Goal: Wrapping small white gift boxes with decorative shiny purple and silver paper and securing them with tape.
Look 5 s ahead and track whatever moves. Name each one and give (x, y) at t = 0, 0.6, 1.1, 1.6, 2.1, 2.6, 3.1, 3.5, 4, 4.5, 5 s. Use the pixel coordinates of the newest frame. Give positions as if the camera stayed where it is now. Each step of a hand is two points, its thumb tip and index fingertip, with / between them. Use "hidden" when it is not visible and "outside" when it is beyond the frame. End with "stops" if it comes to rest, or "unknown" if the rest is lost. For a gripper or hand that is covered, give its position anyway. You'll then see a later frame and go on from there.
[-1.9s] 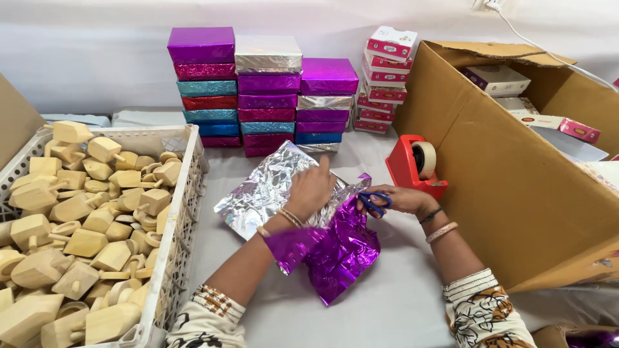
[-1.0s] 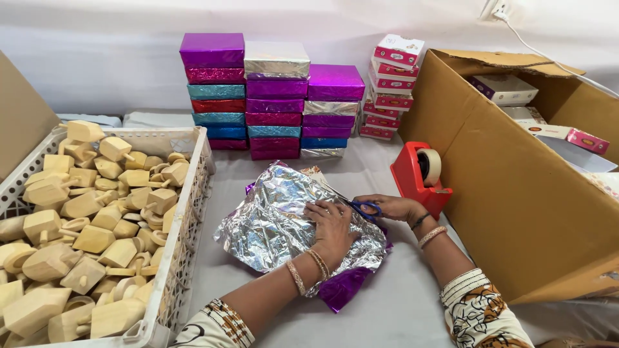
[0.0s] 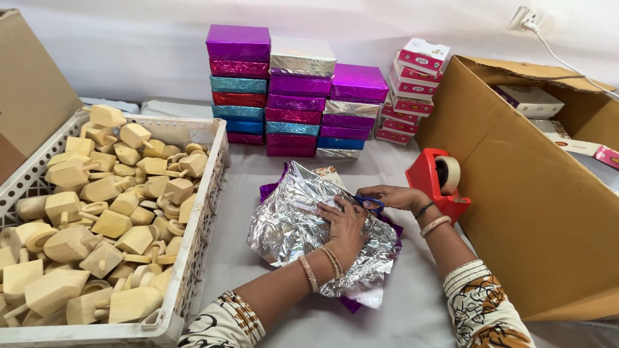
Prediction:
blue-handled scissors: (362, 200) (358, 196) (367, 196) (361, 194) (357, 190) (351, 184) (340, 178) (334, 173) (323, 165) (329, 159) (398, 201)
left hand: (365, 238)/(352, 204) (367, 238)/(355, 204) (327, 178)/(327, 170) (347, 198)/(311, 167) (346, 196)/(311, 169) (345, 196)/(312, 168) (349, 198)/(311, 167) (347, 198)/(312, 167) (348, 196)/(312, 170) (348, 198)/(314, 170) (338, 190)/(325, 163)
right hand: (364, 205)/(356, 197) (363, 202)/(355, 197) (372, 203)/(366, 201) (363, 198)/(362, 201) (358, 194)/(357, 196) (350, 187)/(352, 189) (337, 177)/(336, 181) (328, 172)/(333, 178) (320, 167)/(324, 172) (328, 166)/(328, 164) (404, 208)/(401, 197)

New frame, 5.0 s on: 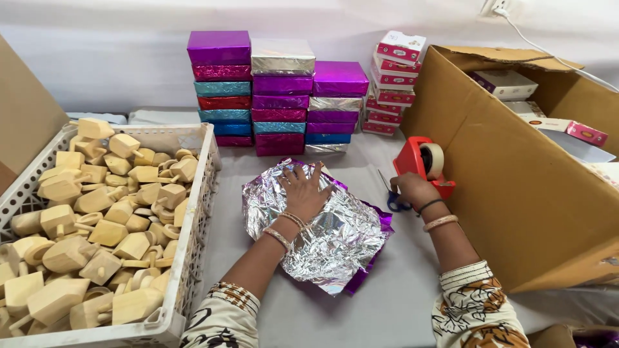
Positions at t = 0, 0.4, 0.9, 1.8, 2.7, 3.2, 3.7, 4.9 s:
purple and silver foil wrapping sheet: (319, 228) (351, 251) (368, 237) (335, 227) (335, 227) (335, 227) (336, 226) (350, 234)
purple and silver foil offcut: hidden (306, 219) (298, 210) (297, 175) (244, 277) (254, 288) outside hidden
left hand: (332, 188)/(317, 163) (318, 187)/(319, 180) (309, 166)/(310, 161) (236, 206)/(236, 196) outside/(227, 328) outside/(229, 324) outside unknown
right hand: (400, 202)/(396, 191) (343, 190)/(342, 179) (339, 167)/(335, 159) (329, 162)/(326, 158) (270, 252)/(271, 241) (292, 287)/(266, 280) (284, 219)/(277, 217) (354, 173)/(352, 167)

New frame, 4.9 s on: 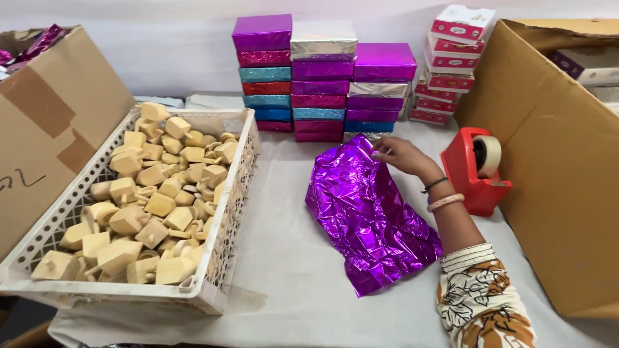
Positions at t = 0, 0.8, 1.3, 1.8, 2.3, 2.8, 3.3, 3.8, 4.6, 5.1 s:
purple and silver foil wrapping sheet: (368, 215) (364, 207) (363, 214) (314, 219) (320, 212) (328, 199) (325, 233) (336, 228) (335, 239) (355, 196)
small white patterned gift box: hidden hidden hidden (342, 158) (342, 158) (342, 158) (342, 158) (345, 160) (367, 157) (390, 131)
right hand: (375, 154)/(375, 147) (369, 157)/(365, 150) (358, 154)/(356, 144) (356, 194)/(369, 194) (347, 190)/(353, 187) (365, 172)/(375, 171) (359, 257)/(352, 237) (361, 157)/(372, 155) (385, 155)/(386, 148) (405, 132)/(417, 119)

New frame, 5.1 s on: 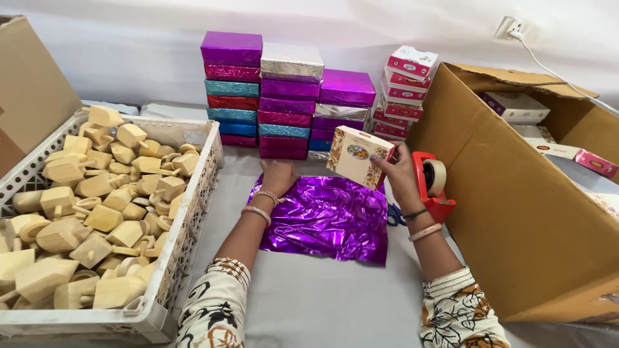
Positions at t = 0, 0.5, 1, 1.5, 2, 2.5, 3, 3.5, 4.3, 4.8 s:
purple and silver foil wrapping sheet: (321, 218) (316, 214) (318, 213) (321, 212) (321, 210) (340, 213) (329, 210) (345, 209) stops
small white patterned gift box: (360, 158) (323, 193) (324, 195) (326, 195) (329, 197) stops
left hand: (299, 178)/(292, 176) (293, 175)/(287, 173) (286, 176)/(277, 174) (279, 168)/(271, 165) (279, 178)/(290, 161) (323, 166)/(328, 157) (295, 198)/(289, 171) (306, 198)/(309, 163) (341, 230)/(346, 203) (329, 230)/(333, 216)
right hand: (372, 159)/(382, 147) (323, 216)/(318, 198) (323, 229)/(317, 203) (320, 226)/(319, 207) (334, 203)/(340, 182) (333, 206)/(341, 183) (331, 211)/(337, 182) (328, 215)/(336, 182) (337, 190)/(334, 175) (331, 197)/(324, 182)

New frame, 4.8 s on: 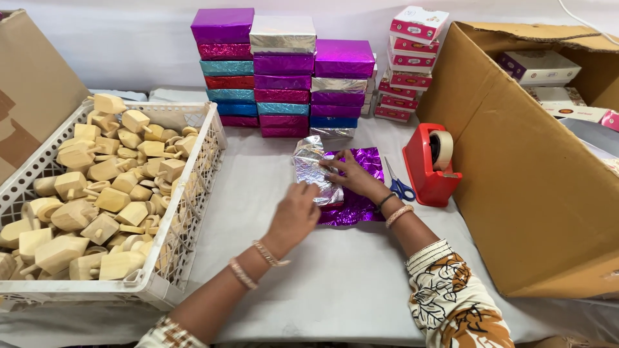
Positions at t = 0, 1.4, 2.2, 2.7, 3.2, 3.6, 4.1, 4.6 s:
purple and silver foil wrapping sheet: (337, 186) (335, 185) (339, 190) (343, 190) (342, 194) (342, 196) (348, 199) (347, 199)
small white patterned gift box: (320, 181) (319, 182) (320, 183) (324, 183) (325, 188) (327, 190) (331, 193) (332, 193)
left hand: (318, 211)/(320, 197) (300, 169)/(297, 157) (307, 148)/(306, 151) (315, 161)/(311, 157) (336, 199)/(321, 167) (341, 202)/(326, 169) (346, 205)/(331, 171) (346, 204)/(332, 170)
right hand: (326, 178)/(319, 163) (324, 179)/(318, 162) (326, 183)/(322, 166) (329, 183)/(324, 165) (342, 183)/(347, 181) (342, 215)/(347, 201) (343, 217)/(354, 203) (343, 215)/(353, 202)

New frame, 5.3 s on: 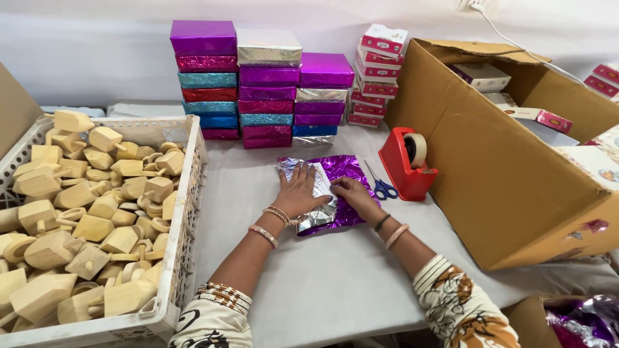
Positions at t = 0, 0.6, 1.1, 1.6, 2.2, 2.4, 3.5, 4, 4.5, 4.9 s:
strip of clear tape: hidden hidden hidden hidden (427, 162) (427, 167) (386, 189) (327, 186) stops
right hand: (334, 186)/(331, 184) (340, 190)/(339, 187) (433, 161)/(440, 167) (429, 160)/(436, 163) (432, 162)/(434, 164) (433, 167)/(436, 168) (393, 188)/(391, 188) (327, 184)/(329, 184) stops

